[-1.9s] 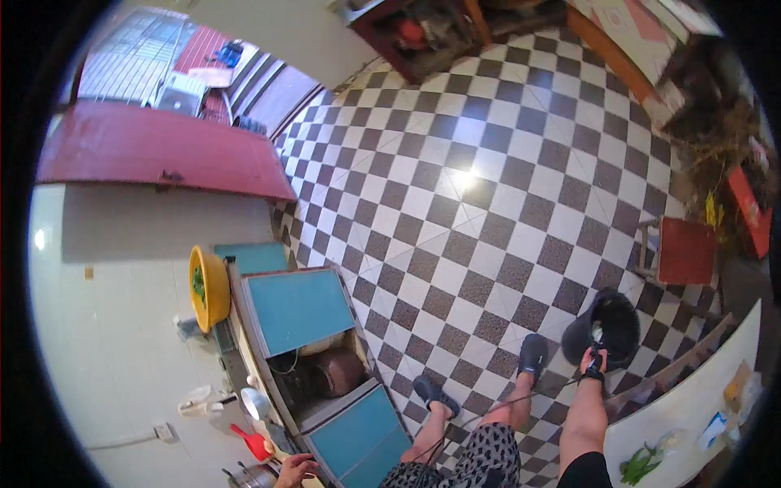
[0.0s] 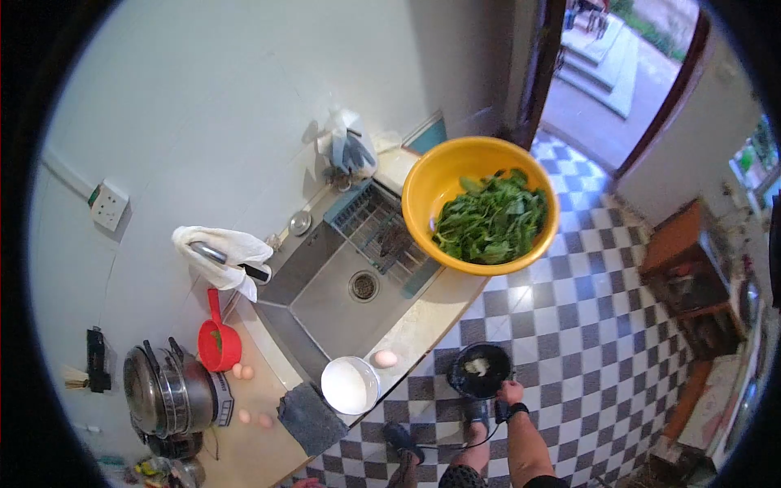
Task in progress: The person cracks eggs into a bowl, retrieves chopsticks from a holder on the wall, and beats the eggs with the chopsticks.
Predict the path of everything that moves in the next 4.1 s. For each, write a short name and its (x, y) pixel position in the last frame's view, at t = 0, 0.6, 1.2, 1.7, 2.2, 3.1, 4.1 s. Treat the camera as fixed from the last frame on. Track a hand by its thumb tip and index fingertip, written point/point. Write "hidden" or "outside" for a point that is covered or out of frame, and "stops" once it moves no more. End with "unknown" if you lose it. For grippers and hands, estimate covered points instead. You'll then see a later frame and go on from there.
black trash bucket: (481, 370) (444, 367) stops
white bowl: (349, 384) (364, 379) (392, 358) (395, 350) (390, 346) (371, 343) (371, 343)
brown egg: (383, 359) (400, 349) (467, 333) (445, 330) (445, 330) (408, 355) (421, 352)
left hand: (313, 487)/(313, 479) (331, 429)/(310, 389) (391, 386)/(360, 329) (400, 378)/(369, 323) (389, 368)/(365, 322) (375, 361)/(376, 345) (387, 370)/(376, 347)
right hand: (502, 379)/(501, 381) (382, 373)/(373, 353) (445, 335)/(455, 316) (434, 336)/(437, 313) (425, 328)/(425, 315) (387, 366)/(384, 341) (391, 372)/(395, 340)

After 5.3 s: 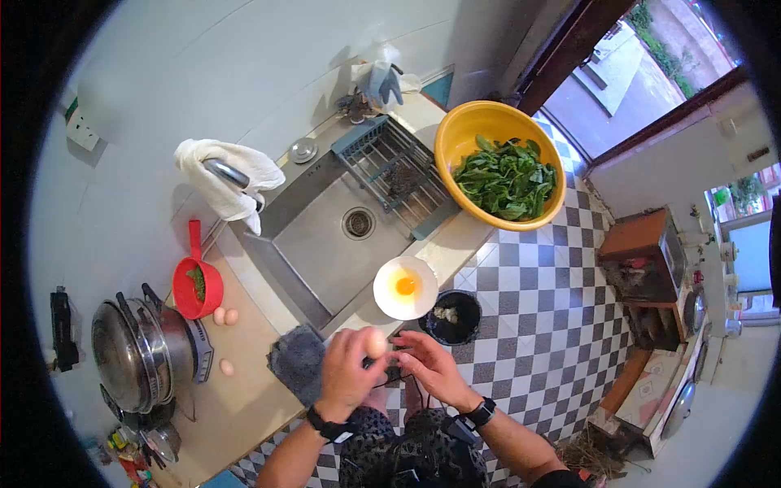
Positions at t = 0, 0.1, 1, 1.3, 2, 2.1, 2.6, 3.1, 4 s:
brown egg: (376, 343) (410, 334) (439, 262) (440, 278) (425, 288) (424, 288) (420, 284) (418, 274) (454, 327)
left hand: (383, 357)/(369, 333) (416, 353)/(404, 324) (413, 317)/(400, 254) (437, 295)/(435, 259) (427, 298)/(426, 277) (426, 297)/(425, 278) (421, 291)/(422, 274) (403, 289)/(415, 272) (449, 345)/(451, 312)
right hand: (403, 359)/(402, 337) (412, 349)/(414, 327) (439, 271)/(445, 252) (454, 271)/(442, 262) (426, 300)/(427, 275) (425, 300)/(426, 275) (427, 298)/(421, 272) (438, 291)/(427, 263) (447, 344)/(455, 309)

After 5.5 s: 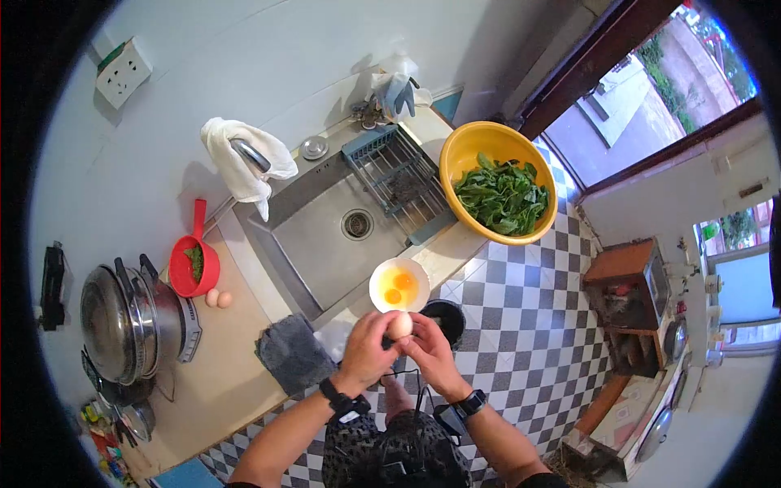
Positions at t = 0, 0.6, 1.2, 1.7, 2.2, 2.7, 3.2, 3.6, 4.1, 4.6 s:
brown egg: (399, 325) (437, 303) (417, 283) (412, 285) (423, 287) (479, 334) hidden hidden hidden hidden
brown egg: (225, 299) (225, 299) (225, 299) (225, 299) (225, 299) (225, 299) (225, 299) (221, 294) (304, 301) (445, 304)
left hand: (406, 340)/(396, 314) (399, 322)/(400, 258) (409, 300)/(415, 268) (400, 297)/(409, 283) (393, 290)/(399, 277) (430, 327)/(430, 305) (244, 315)/(236, 303) (231, 300)/(227, 294) (310, 314)/(302, 289) (400, 325)/(404, 270)
right hand: (403, 339)/(406, 317) (430, 314)/(440, 290) (417, 291)/(415, 277) (417, 299)/(412, 276) (431, 298)/(430, 271) (454, 340)/(468, 306) (505, 377)/(508, 380) (513, 387)/(514, 381) (449, 346)/(446, 337) (439, 308)/(442, 295)

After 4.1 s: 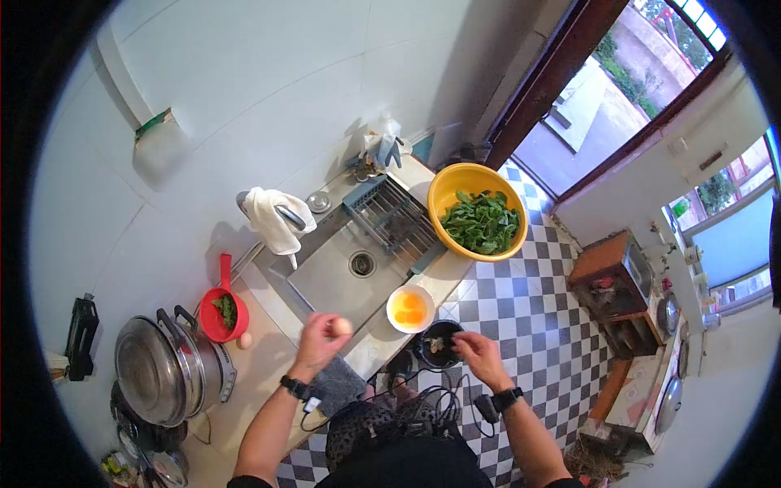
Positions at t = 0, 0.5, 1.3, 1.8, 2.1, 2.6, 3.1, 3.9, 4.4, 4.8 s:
brown egg: (342, 327) (450, 315) (427, 306) (425, 307) (424, 309) (422, 307) stops
left hand: (348, 336)/(339, 318) (417, 336)/(414, 293) (419, 320)/(416, 289) (424, 314)/(425, 299) (428, 318)/(427, 301) (427, 315)/(426, 299) (425, 316)/(424, 299) (416, 313)/(422, 298) (406, 309)/(413, 300) (429, 307)/(427, 291)
right hand: (459, 343)/(455, 337) (446, 318)/(446, 309) (430, 308)/(426, 303) (424, 314)/(421, 302) (423, 314)/(419, 305) (421, 315)/(417, 303) (421, 314)/(419, 305) (429, 314)/(424, 301) (431, 314)/(429, 304) (427, 314)/(432, 295)

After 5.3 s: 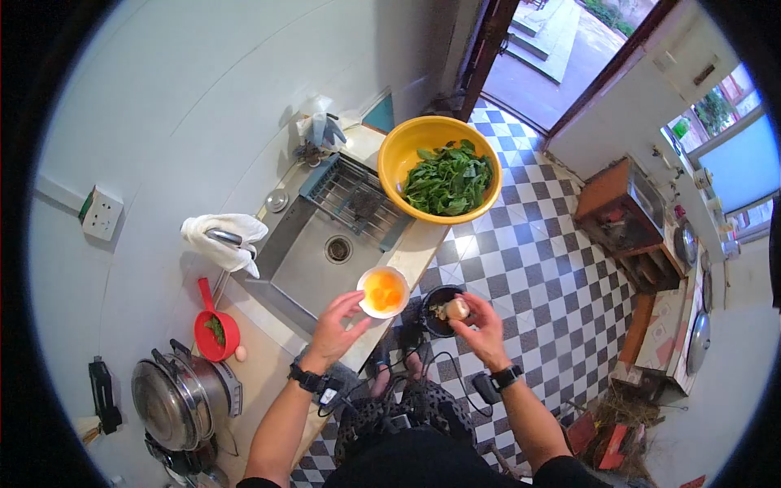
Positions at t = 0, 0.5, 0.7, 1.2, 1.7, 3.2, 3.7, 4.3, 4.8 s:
brown egg: (240, 353) (240, 353) (240, 353) (242, 356) (366, 301) (392, 290) (388, 296) (388, 291) (378, 287)
left hand: (368, 323)/(365, 298) (264, 359)/(248, 353) (254, 358)/(235, 347) (257, 362)/(248, 356) (371, 309)/(365, 296) (392, 304)/(389, 280) (389, 308)/(388, 287) (381, 302)/(383, 285) (364, 300)/(369, 292)
right hand: (450, 324)/(464, 293) (484, 335)/(487, 334) (483, 333)/(486, 333) (485, 339)/(485, 337) (389, 324)/(386, 298) (397, 287)/(389, 285) (392, 303)/(385, 295) (394, 299)/(390, 286) (397, 296)/(394, 287)

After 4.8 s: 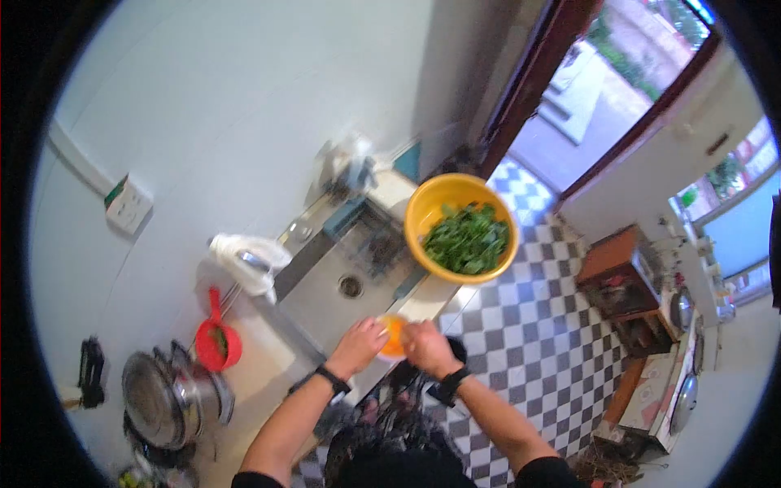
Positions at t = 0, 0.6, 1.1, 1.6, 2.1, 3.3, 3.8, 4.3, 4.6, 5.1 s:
brown egg: (393, 334) (388, 339) (412, 359) (501, 367) hidden hidden hidden hidden hidden hidden
left hand: (378, 344)/(383, 337) (383, 345)/(379, 331) (409, 371)/(403, 351) (371, 432)/(360, 422) (356, 460)/(338, 453) (323, 431)/(324, 424) (322, 433)/(323, 426) (324, 477)/(324, 476) outside outside
right hand: (409, 345)/(407, 336) (389, 352)/(399, 334) (412, 374)/(414, 351) (498, 380)/(503, 359) (435, 416)/(431, 399) (343, 412)/(338, 408) (352, 411)/(347, 406) (439, 392)/(445, 391) (459, 395)/(458, 389) (438, 408)/(424, 393)

